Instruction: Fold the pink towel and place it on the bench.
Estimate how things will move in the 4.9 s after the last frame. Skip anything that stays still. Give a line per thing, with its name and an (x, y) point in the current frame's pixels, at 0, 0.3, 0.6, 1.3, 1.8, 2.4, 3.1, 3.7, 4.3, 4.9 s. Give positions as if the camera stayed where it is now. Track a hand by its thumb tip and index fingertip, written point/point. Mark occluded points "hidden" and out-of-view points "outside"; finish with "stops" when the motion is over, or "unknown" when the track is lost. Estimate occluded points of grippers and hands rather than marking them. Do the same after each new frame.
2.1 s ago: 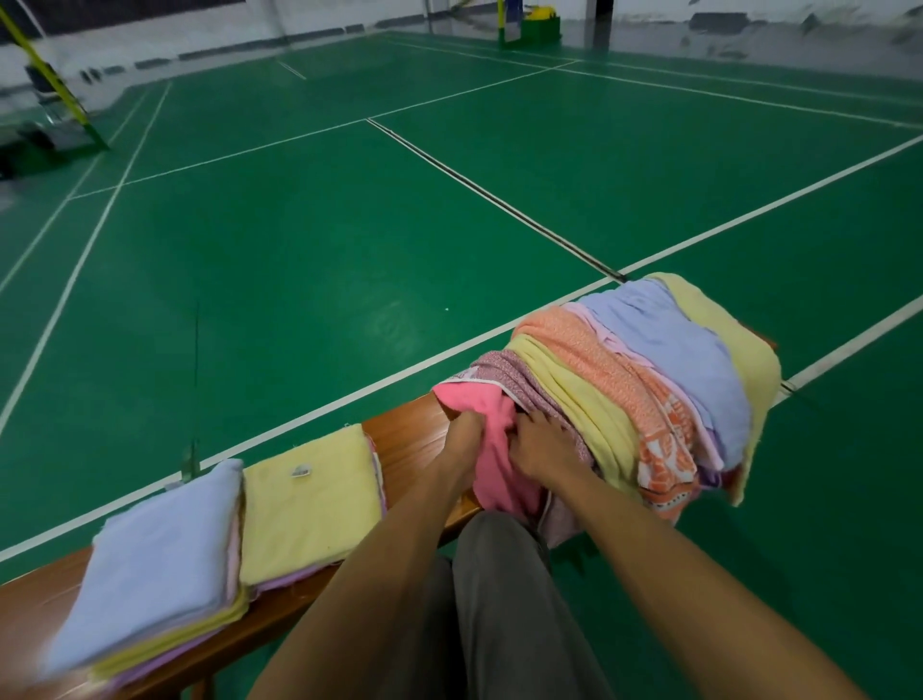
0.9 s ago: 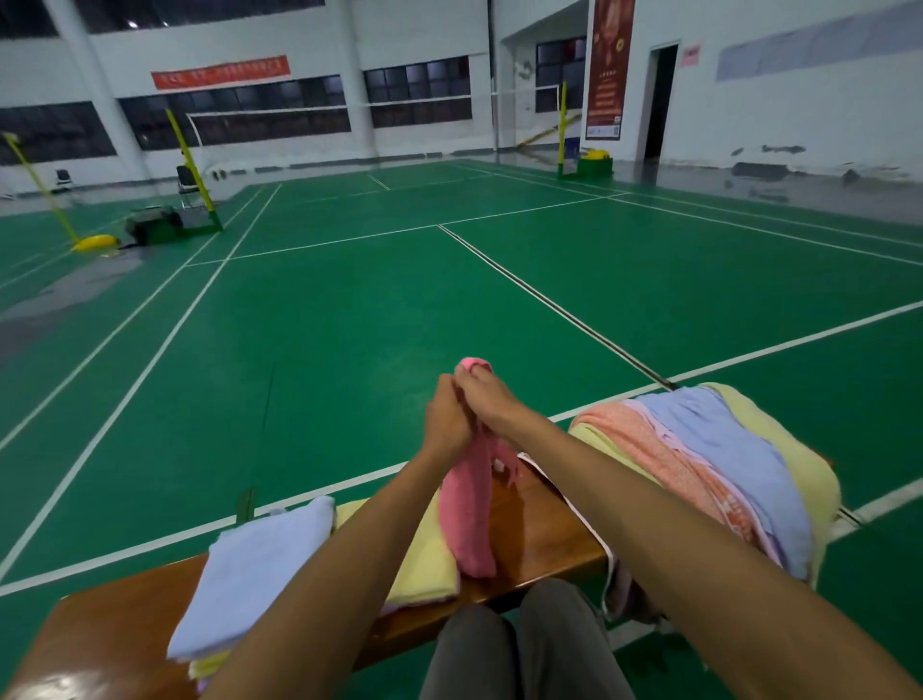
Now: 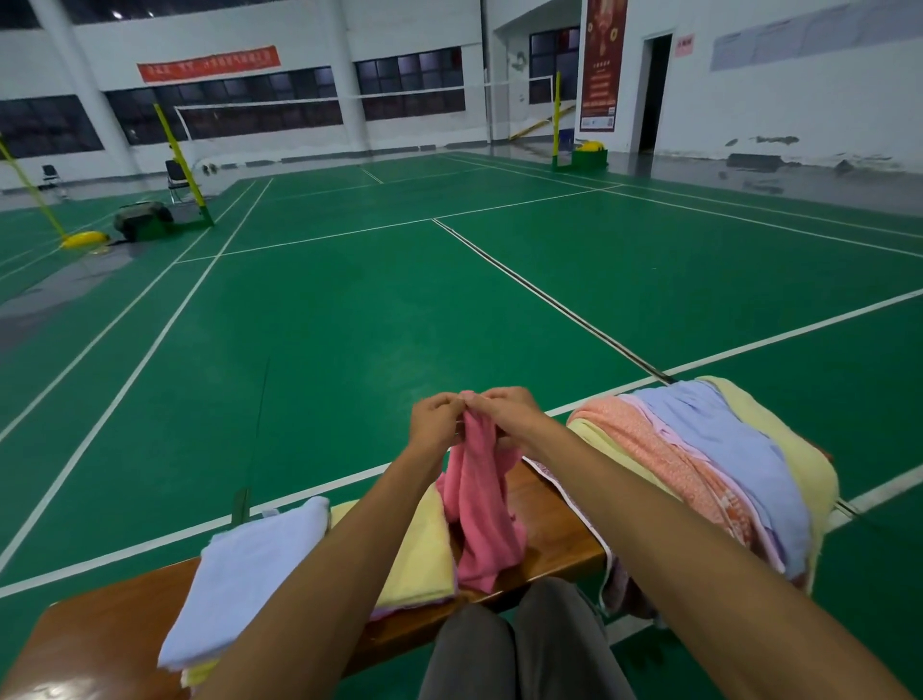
pink towel: (482, 498) (471, 460) (468, 428) (475, 419) (466, 391) (501, 380) (487, 394) (479, 376) (489, 388) (502, 382)
left hand: (464, 405)/(474, 410) (416, 378)/(426, 383) (393, 353)/(394, 369) (358, 349)/(360, 357) (332, 323)/(347, 316) (370, 307)/(372, 302) (373, 321)/(381, 314) (335, 305)/(346, 300) (354, 319)/(363, 316) (373, 305)/(373, 311)
right hand: (464, 396)/(470, 409) (499, 361)/(497, 375) (511, 352)/(510, 372) (522, 334)/(518, 331) (548, 295)/(544, 281) (600, 269)/(587, 258) (590, 303)/(593, 303) (610, 281)/(597, 282) (613, 295)/(603, 295) (607, 302)/(600, 304)

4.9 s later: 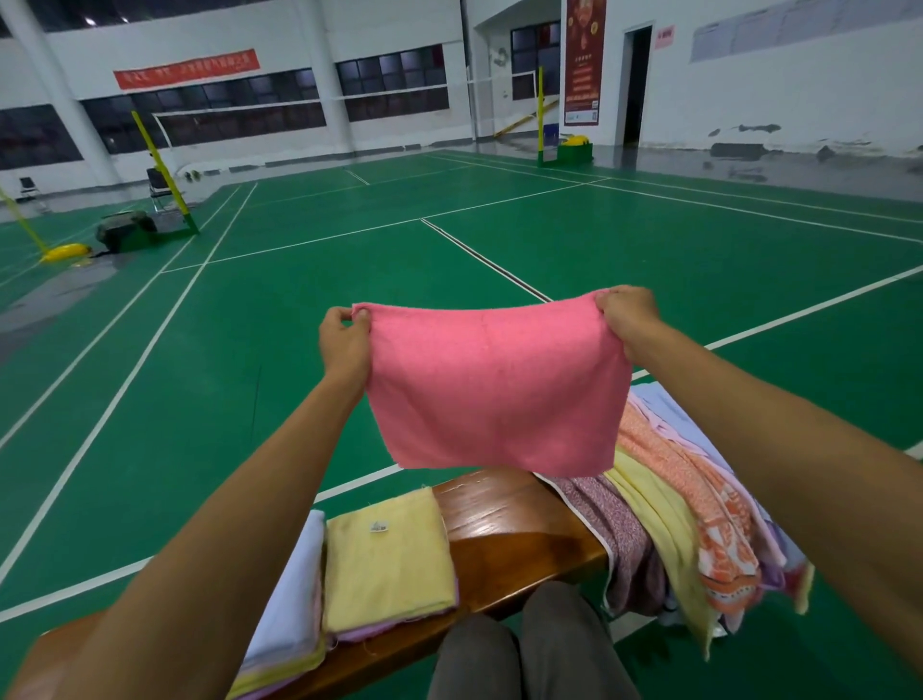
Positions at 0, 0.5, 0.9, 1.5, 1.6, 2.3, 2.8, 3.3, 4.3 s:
pink towel: (498, 387) (508, 411) (520, 409) (545, 525) (545, 520) (550, 516) (542, 507) (522, 517) (486, 491)
left hand: (361, 313)/(362, 319) (381, 337)/(385, 340) (402, 390)/(403, 397) (434, 493)/(435, 508) (433, 484)/(433, 494) (536, 500)/(524, 474) (591, 524)/(572, 483) (495, 468)/(518, 485) (462, 470)/(456, 475)
right hand: (600, 301)/(594, 302) (609, 308)/(599, 304) (620, 348)/(627, 349) (626, 468)/(628, 464) (625, 456)/(629, 458) (594, 473)/(617, 476) (593, 448)/(602, 454) (502, 477)/(506, 484) (502, 465)/(510, 469)

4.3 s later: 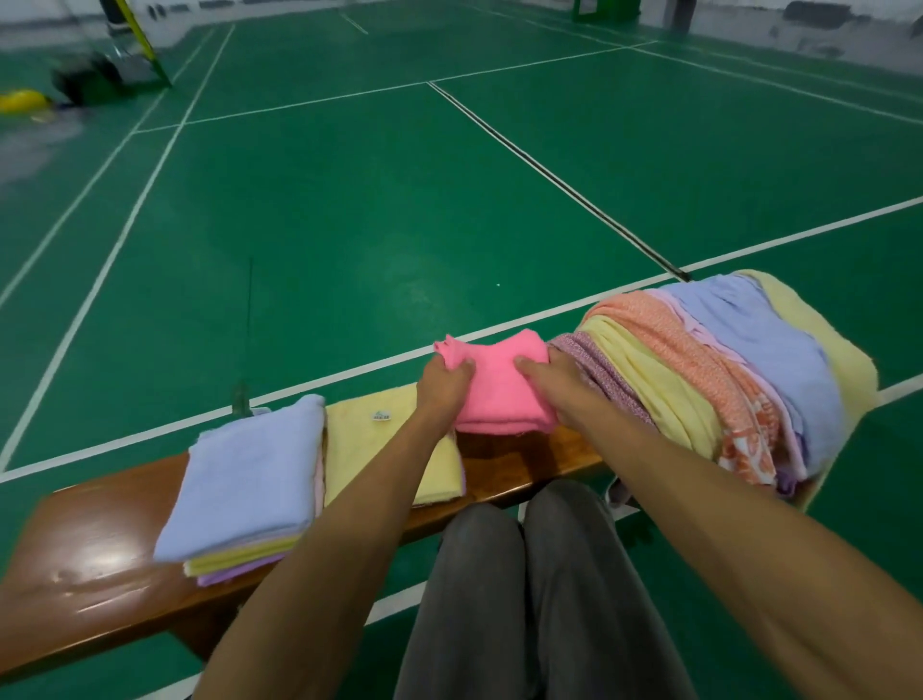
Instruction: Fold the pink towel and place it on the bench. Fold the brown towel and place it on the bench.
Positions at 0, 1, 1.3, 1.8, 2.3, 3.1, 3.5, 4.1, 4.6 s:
pink towel: (496, 385) (393, 439) stops
brown speckled towel: (603, 378) (603, 378) (603, 378) (603, 378) (603, 378) (603, 378) (603, 378) (633, 345) (672, 397)
left hand: (472, 362)/(463, 367) (361, 453)/(355, 411) (389, 438)/(380, 401) (388, 430)/(375, 395) (395, 425)/(390, 414) (493, 392)/(490, 389) (572, 388)/(569, 398) (589, 382)/(581, 391) (571, 364)/(573, 364)
right hand: (516, 360)/(523, 364) (427, 435)/(437, 384) (397, 434)/(404, 392) (395, 425)/(400, 387) (410, 435)/(404, 389) (511, 408)/(498, 361) (575, 402)/(566, 361) (580, 411)/(591, 367) (611, 386)/(601, 366)

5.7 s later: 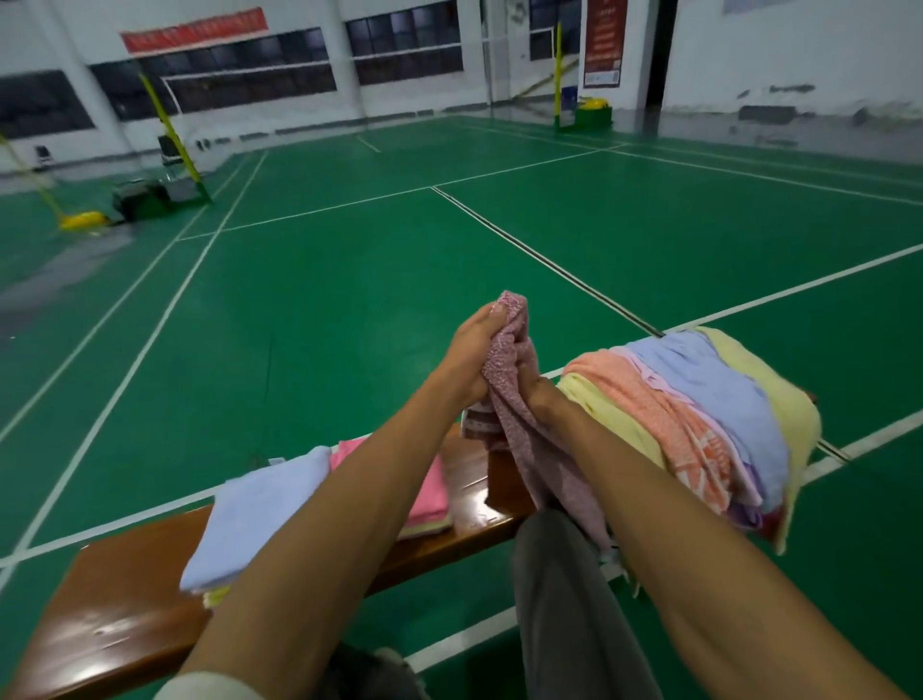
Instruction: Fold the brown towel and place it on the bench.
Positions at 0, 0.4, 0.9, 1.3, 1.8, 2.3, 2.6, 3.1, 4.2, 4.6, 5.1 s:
brown speckled towel: (528, 419) (460, 398) (424, 383) (421, 387) (408, 361) (402, 331) (400, 334) (412, 325) (474, 323) (480, 333) (469, 343)
left hand: (504, 315)/(515, 315) (440, 304)/(438, 291) (360, 310)/(359, 303) (368, 319)/(369, 333) (344, 289)/(345, 298) (334, 283)/(327, 268) (310, 273)/(311, 261) (325, 270)/(322, 257) (368, 262)/(364, 269) (359, 276)/(368, 276) (351, 274)/(359, 279)
right hand: (513, 350)/(502, 381) (492, 311)/(435, 343) (461, 265)/(413, 311) (408, 299)/(414, 314) (434, 272)/(437, 280) (449, 247)/(457, 248) (463, 247)/(480, 251) (490, 229)/(499, 218) (576, 240)/(575, 242) (586, 249)/(571, 241) (576, 278)/(579, 288)

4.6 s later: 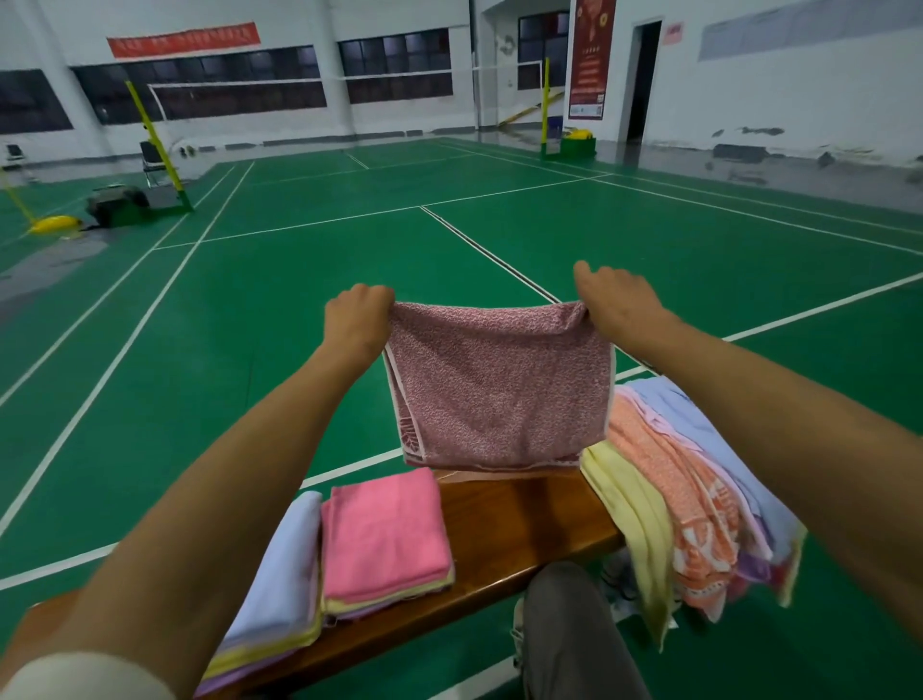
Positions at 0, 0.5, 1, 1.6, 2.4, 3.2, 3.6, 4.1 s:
brown speckled towel: (499, 387) (486, 396) (500, 399) (495, 417) (498, 395) (507, 383) (520, 404) (534, 425)
left hand: (367, 318)/(377, 318) (358, 315)/(367, 320) (381, 324)/(377, 333) (370, 326)/(378, 331) (375, 323)/(378, 325) (397, 311)/(390, 321) (402, 320)/(403, 331) (422, 391)/(417, 399)
right hand: (608, 299)/(593, 291) (596, 327)/(599, 338) (589, 355)/(605, 330) (566, 344)/(594, 352) (606, 310)/(597, 313) (606, 292)/(612, 308) (615, 297)/(627, 310) (629, 373)/(634, 379)

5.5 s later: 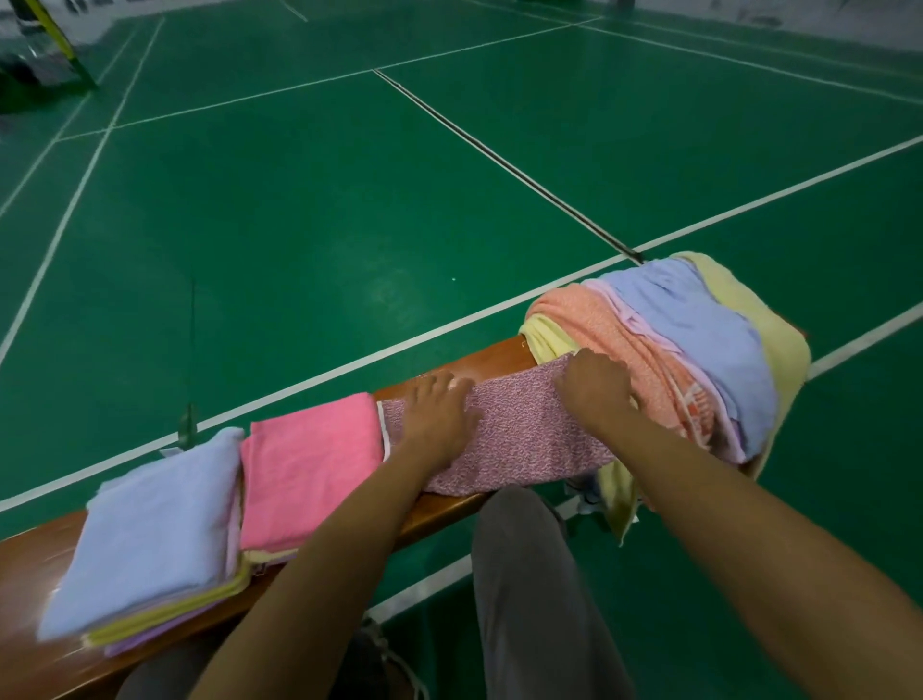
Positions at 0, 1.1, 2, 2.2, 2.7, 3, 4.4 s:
brown speckled towel: (508, 429) (497, 420) (466, 430) (469, 433) (466, 431) (473, 433) (322, 460)
left hand: (481, 405)/(470, 378) (476, 366)/(502, 380) (433, 408)/(418, 392) (459, 419)/(436, 425) (441, 388)/(401, 397) (465, 401)/(438, 420) (292, 444)/(288, 408)
right hand: (558, 373)/(584, 371) (490, 379)/(489, 381) (489, 415)/(478, 390) (490, 420)/(491, 388) (492, 396)/(527, 384) (480, 386)/(507, 390) (326, 438)/(361, 382)

